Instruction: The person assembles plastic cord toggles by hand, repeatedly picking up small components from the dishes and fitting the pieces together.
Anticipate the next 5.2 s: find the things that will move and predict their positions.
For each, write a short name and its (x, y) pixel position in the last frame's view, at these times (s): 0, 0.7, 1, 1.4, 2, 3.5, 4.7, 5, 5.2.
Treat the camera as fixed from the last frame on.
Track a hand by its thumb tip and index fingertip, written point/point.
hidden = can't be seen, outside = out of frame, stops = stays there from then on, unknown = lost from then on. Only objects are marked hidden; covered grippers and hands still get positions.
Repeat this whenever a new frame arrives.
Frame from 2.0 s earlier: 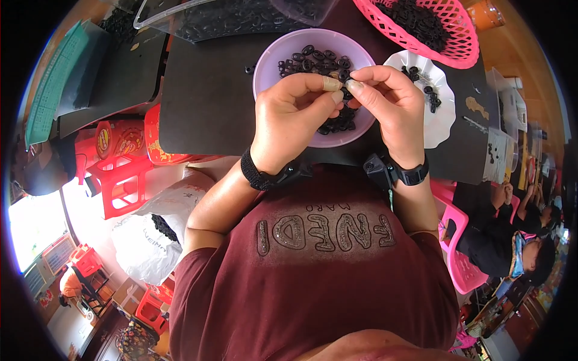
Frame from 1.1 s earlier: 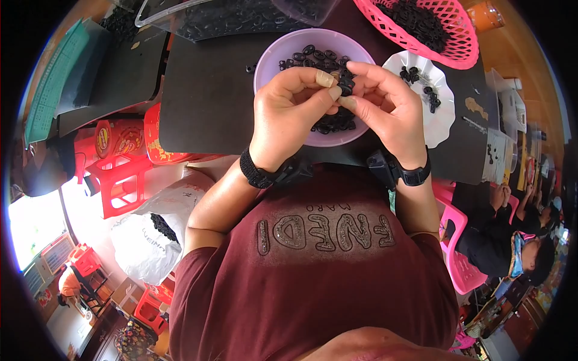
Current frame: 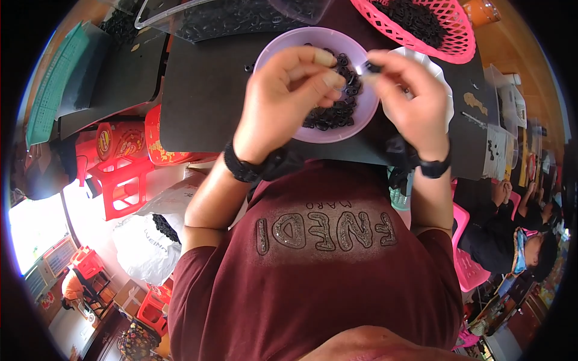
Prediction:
black plastic toggle plunger: hidden hidden hidden hidden (333, 84) (342, 75) (339, 79) (357, 69) (381, 65)
left hand: (329, 74)/(326, 61) (313, 65)/(315, 56) (319, 63)/(318, 56) (325, 63)/(318, 59) (328, 83)/(336, 77) (333, 78)/(338, 64) (329, 82)/(326, 74) (330, 59)/(334, 50) (327, 62)/(330, 56)
right hand: (378, 77)/(377, 57) (438, 73)/(443, 57) (442, 90)/(443, 80) (431, 103)/(427, 98) (433, 100)/(429, 96) (359, 74)/(349, 65) (349, 81)/(339, 68) (357, 74)/(352, 61) (385, 69)/(376, 57)

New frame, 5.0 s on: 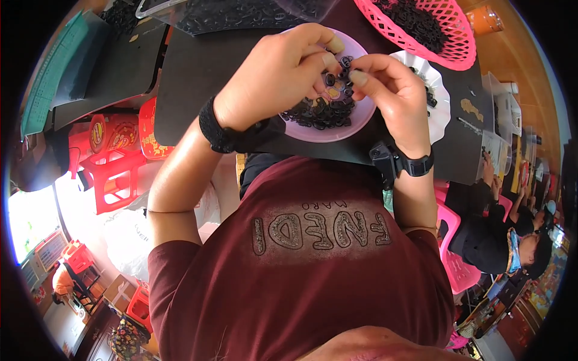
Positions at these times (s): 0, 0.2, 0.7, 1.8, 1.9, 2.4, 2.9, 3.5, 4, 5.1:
black plastic toggle plunger: (357, 70) (381, 68) (392, 84) (345, 69) (344, 70) (338, 74) hidden hidden hidden hidden
black plastic toggle housing: hidden hidden hidden (342, 84) (342, 85) (340, 84) (343, 83) (338, 96) (348, 92) (428, 53)
left hand: (331, 58)/(336, 50) (327, 62)/(330, 56) (330, 85)/(333, 78) (332, 85)/(330, 72) (331, 85)/(329, 73) (331, 85)/(327, 77) (332, 84)/(322, 74) (328, 94)/(317, 92) (338, 93)/(322, 93) (318, 46)/(323, 34)
right hand: (357, 75)/(352, 62) (385, 71)/(376, 59) (395, 87)/(390, 76) (355, 73)/(349, 64) (354, 74)/(348, 65) (347, 81)/(340, 69) (342, 93)/(341, 69) (335, 105)/(339, 88) (346, 106)/(348, 81) (420, 57)/(425, 44)

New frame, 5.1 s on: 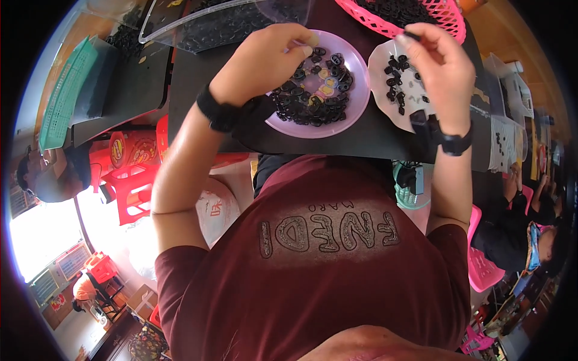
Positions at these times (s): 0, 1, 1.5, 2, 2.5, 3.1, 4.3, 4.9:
black plastic toggle plunger: hidden hidden hidden (340, 68) (337, 70) (341, 71) (390, 67) (352, 69)
left hand: (305, 48)/(310, 36) (322, 65)/(320, 56) (331, 72)/(329, 64) (334, 73)/(341, 61) (327, 69)/(333, 59) (331, 71)/(334, 59) (340, 85)/(333, 78) (334, 82)/(335, 73)
right hand: (404, 41)/(407, 27) (430, 93)/(427, 90) (427, 93)/(426, 92) (390, 81)/(382, 69) (352, 76)/(347, 65) (349, 78)/(348, 67) (394, 70)/(388, 60) (358, 75)/(354, 64)

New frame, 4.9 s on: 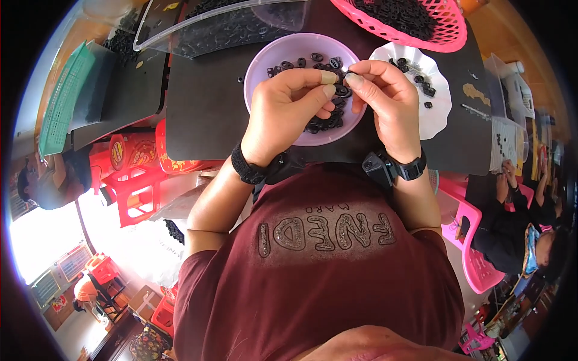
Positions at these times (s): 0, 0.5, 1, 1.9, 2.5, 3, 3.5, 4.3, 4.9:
black plastic toggle plunger: (349, 75) (332, 75) (328, 78) hidden hidden hidden hidden hidden hidden
black plastic toggle housing: (340, 89) (332, 88) (329, 87) (328, 100) hidden hidden hidden hidden hidden
left hand: (330, 89)/(332, 78) (320, 89)/(321, 80) (317, 87)/(317, 79) (316, 96)/(309, 89) (322, 64)/(330, 58) (320, 67)/(323, 61) (325, 73)/(322, 67) (319, 85)/(330, 76) (323, 81)/(332, 70)
right hand: (355, 81)/(350, 70) (341, 81)/(337, 71) (337, 80)/(332, 72) (332, 108)/(326, 89) (427, 29)/(434, 5) (422, 75)/(421, 60) (433, 97)/(431, 89) (421, 98)/(421, 95) (349, 95)/(347, 85)

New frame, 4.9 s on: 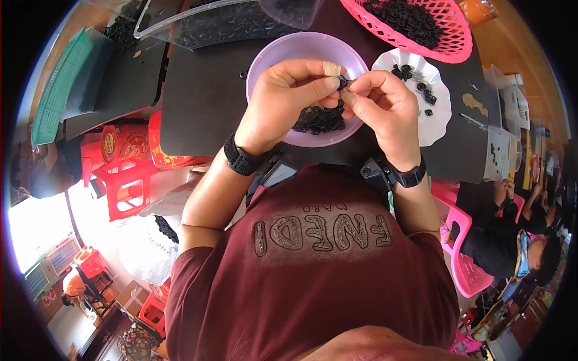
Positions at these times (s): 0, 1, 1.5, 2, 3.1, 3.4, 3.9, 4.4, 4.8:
black plastic toggle plunger: (341, 82) (342, 87) (342, 92) (331, 82) (387, 78) (371, 87) (366, 87) (354, 80) (347, 79)
left hand: (329, 81)/(338, 71) (331, 87)/(337, 76) (332, 92)/(337, 85) (318, 78)/(325, 67) (334, 87)/(338, 80) (340, 95)/(343, 76) (337, 94)/(334, 69) (338, 99)/(332, 76) (337, 98)/(330, 76)
right hand: (354, 98)/(353, 87) (350, 98)/(351, 89) (346, 101)/(349, 93) (345, 95)/(343, 83) (391, 82)/(387, 74) (370, 89)/(366, 81) (367, 90)/(362, 81) (363, 82)/(357, 76) (355, 79)/(352, 76)

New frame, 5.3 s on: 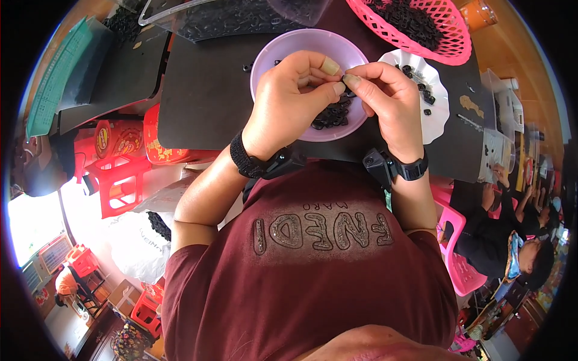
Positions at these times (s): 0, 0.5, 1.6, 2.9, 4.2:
black plastic toggle plunger: hidden hidden hidden (332, 86) (323, 74)
left hand: (335, 86)/(332, 69) (338, 84)/(335, 67) (317, 74)/(316, 64) (328, 88)/(332, 76) (318, 75)/(321, 64)
right hand: (354, 81)/(349, 76) (345, 101)/(345, 73) (445, 56)/(460, 37) (423, 97)/(419, 92) (427, 111)/(427, 110)

